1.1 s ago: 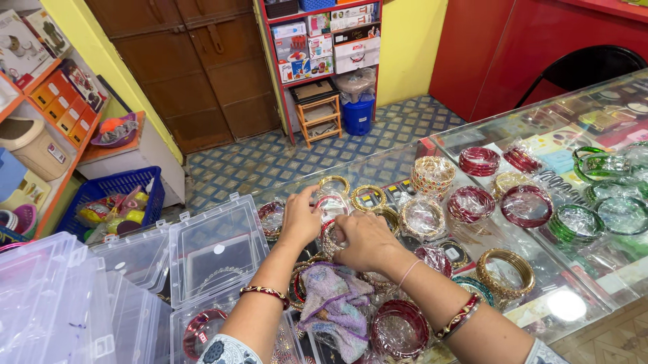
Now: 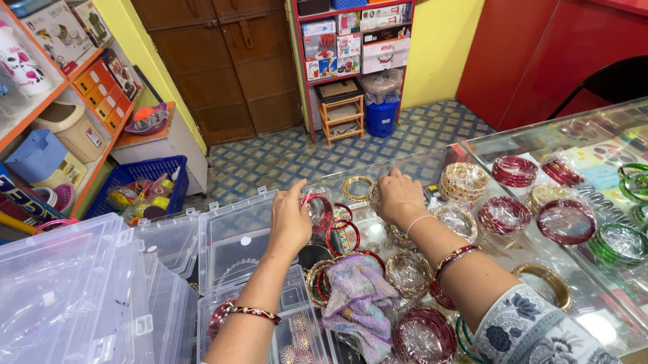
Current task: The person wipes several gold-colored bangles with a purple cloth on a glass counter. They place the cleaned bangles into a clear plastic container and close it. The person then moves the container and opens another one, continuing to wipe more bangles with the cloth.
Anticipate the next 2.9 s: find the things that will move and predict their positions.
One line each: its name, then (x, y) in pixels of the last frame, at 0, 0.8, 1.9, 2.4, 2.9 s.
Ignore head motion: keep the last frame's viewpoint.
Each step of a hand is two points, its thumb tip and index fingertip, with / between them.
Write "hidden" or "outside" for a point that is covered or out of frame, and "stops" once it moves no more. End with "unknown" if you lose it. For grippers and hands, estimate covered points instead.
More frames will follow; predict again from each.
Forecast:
plastic-wrapped red bangle bundle: (317, 210) (319, 210) (340, 213) (341, 223) (341, 223)
loose red bangles: (342, 237) (342, 237) (370, 244) (374, 242) (379, 232)
left hand: (304, 206)/(302, 180) (308, 205)/(307, 178) (325, 213)/(328, 187) (364, 248)/(340, 251) (359, 302)/(357, 265)
right hand: (385, 204)/(383, 190) (352, 235)/(346, 218) (367, 228)/(362, 225) (374, 228)/(371, 227) (393, 224)/(380, 220)

